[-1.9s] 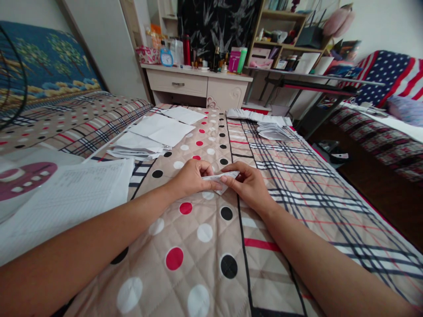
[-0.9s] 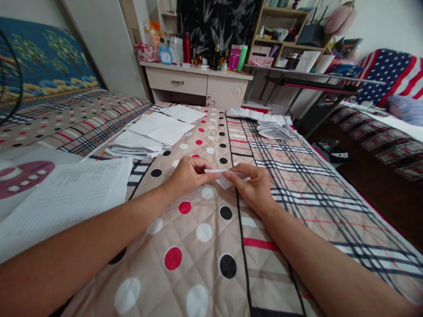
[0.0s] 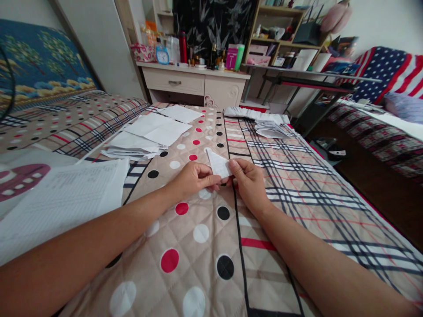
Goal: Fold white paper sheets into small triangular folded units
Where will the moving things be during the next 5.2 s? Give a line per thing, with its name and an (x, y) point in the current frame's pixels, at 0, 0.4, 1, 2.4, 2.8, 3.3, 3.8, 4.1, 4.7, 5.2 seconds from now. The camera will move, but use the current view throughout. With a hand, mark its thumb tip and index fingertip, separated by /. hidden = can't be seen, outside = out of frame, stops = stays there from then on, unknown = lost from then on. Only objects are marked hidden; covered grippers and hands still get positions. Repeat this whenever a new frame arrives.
small folded white paper: (219, 165) (215, 158) (216, 163) (220, 167) (218, 167) (225, 166) (226, 170) (226, 171) stops
left hand: (224, 180)/(219, 187) (209, 160)/(204, 171) (210, 161)/(203, 172) (213, 163)/(211, 173) (211, 162)/(209, 173) (218, 172)/(215, 182) (219, 173)/(217, 182) (218, 174)/(216, 183) (216, 173)/(214, 183) (217, 179)/(222, 159)
right hand: (228, 161)/(224, 173) (216, 169)/(223, 187) (215, 175)/(211, 182) (228, 163)/(222, 174) (224, 165)/(218, 171) (230, 161)/(223, 161) (232, 160)/(221, 169) (231, 160)/(220, 169) (230, 161)/(220, 170) (222, 177)/(220, 166)

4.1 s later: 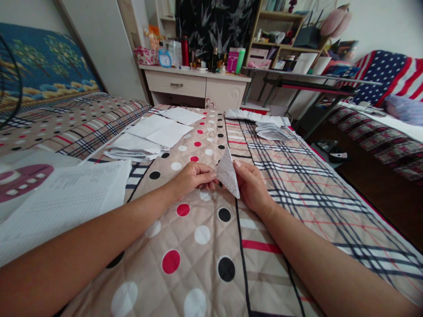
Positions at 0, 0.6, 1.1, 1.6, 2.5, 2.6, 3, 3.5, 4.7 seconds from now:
small folded white paper: (227, 173) (228, 172) (228, 175) (228, 178) (215, 170) (215, 170) (214, 171) (210, 182) (215, 179)
left hand: (220, 175)/(218, 184) (217, 175)/(216, 184) (218, 181)/(224, 161) (221, 187)/(225, 181) (220, 173)/(215, 176) (219, 171)/(217, 172) (220, 171)/(216, 160) (216, 172)/(217, 171) (218, 176)/(214, 169)
right hand: (232, 161)/(221, 171) (231, 163)/(221, 171) (223, 178)/(221, 168) (226, 177)/(222, 174) (218, 170)/(219, 182) (218, 170)/(220, 183) (217, 175)/(222, 189) (215, 178)/(220, 184) (222, 171)/(225, 176)

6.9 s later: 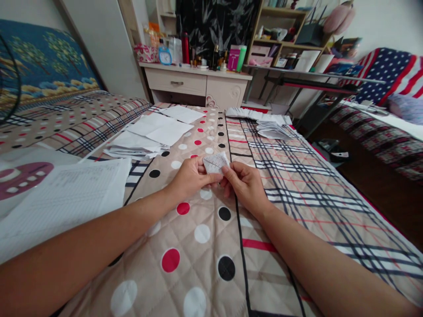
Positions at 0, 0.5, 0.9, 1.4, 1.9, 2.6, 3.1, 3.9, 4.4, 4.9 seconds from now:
small folded white paper: (215, 163) (210, 175) (207, 185) (211, 174) (214, 166) (218, 169) (215, 172) (214, 167) (218, 171) (218, 175)
left hand: (227, 178)/(219, 171) (226, 175)/(215, 172) (218, 164)/(204, 182) (221, 164)/(214, 176) (227, 180)/(220, 161) (223, 181)/(226, 158) (221, 174)/(213, 181) (218, 169)/(219, 166) (221, 170)/(221, 169) (220, 169)/(222, 172)
right hand: (221, 167)/(226, 182) (214, 175)/(222, 191) (212, 183)/(221, 199) (215, 173)/(222, 191) (220, 169)/(225, 185) (222, 166)/(231, 183) (222, 167)/(224, 166) (224, 168)/(223, 169) (223, 172)/(221, 170) (231, 173)/(226, 172)

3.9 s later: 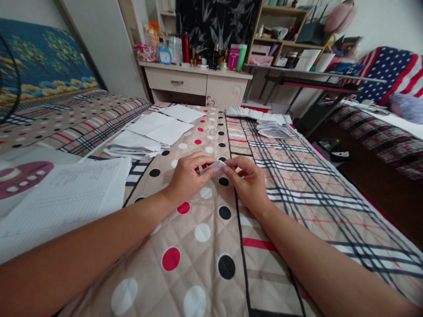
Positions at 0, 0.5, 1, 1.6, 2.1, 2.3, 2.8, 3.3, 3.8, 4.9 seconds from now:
small folded white paper: (215, 166) (218, 171) (218, 174) (217, 174) (219, 177) (217, 177) (216, 178) (215, 173) (216, 168) (216, 169)
left hand: (219, 168)/(219, 165) (221, 169)/(222, 169) (221, 169)/(222, 171) (214, 169)/(222, 166) (216, 173)/(221, 172) (209, 167)/(214, 167) (201, 173)/(213, 176) (206, 167)/(212, 162) (209, 171)/(218, 173) (212, 168)/(208, 168)
right hand: (224, 167)/(223, 168) (224, 171)/(222, 169) (231, 173)/(226, 171) (224, 174)/(222, 175) (225, 178)/(225, 181) (230, 176)/(229, 179) (229, 178)/(231, 177) (225, 170)/(226, 176) (230, 169)/(225, 169) (224, 169)/(227, 170)

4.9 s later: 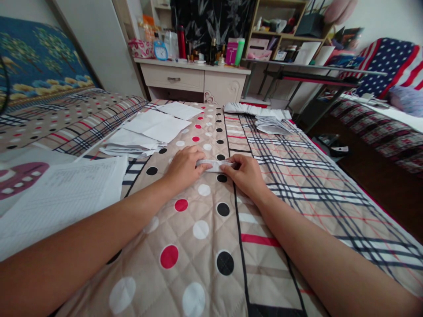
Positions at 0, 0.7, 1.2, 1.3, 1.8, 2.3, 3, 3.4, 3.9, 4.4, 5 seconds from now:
small folded white paper: (214, 166) (214, 162) (213, 168) (213, 171) (215, 173) (216, 168) (211, 161) (211, 162) (213, 155) (216, 160) (218, 159)
left hand: (210, 165)/(206, 165) (210, 168)/(206, 167) (211, 171)/(210, 171) (209, 170)/(212, 170) (206, 168)/(209, 173) (215, 167)/(213, 161) (221, 171)/(217, 169) (220, 166)/(215, 166) (212, 154)/(208, 159) (218, 159)/(212, 163) (219, 159)/(214, 165)
right hand: (222, 166)/(225, 167) (222, 168)/(227, 170) (218, 171)/(223, 171) (216, 172)/(223, 174) (216, 174)/(219, 168) (217, 172)/(221, 174) (219, 169)/(222, 170) (216, 168)/(220, 170) (220, 161)/(230, 152) (215, 164)/(216, 168) (222, 160)/(226, 178)

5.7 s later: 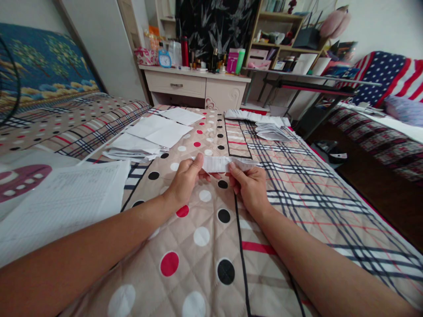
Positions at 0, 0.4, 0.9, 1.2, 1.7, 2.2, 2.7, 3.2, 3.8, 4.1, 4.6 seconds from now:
left hand: (206, 152)/(218, 166) (208, 154)/(217, 172) (219, 169)/(211, 186) (225, 171)/(214, 187) (221, 169)/(207, 181) (217, 162)/(208, 180) (215, 159)/(209, 178) (205, 148)/(206, 159) (210, 161)/(208, 155) (207, 163)/(212, 157) (202, 169)/(212, 157)
right hand: (228, 162)/(229, 179) (232, 159)/(229, 178) (225, 163)/(229, 182) (218, 169)/(229, 184) (230, 161)/(227, 179) (237, 158)/(233, 183) (221, 167)/(224, 193) (220, 167)/(221, 184) (226, 163)/(220, 164) (232, 159)/(228, 169) (229, 168)/(225, 169)

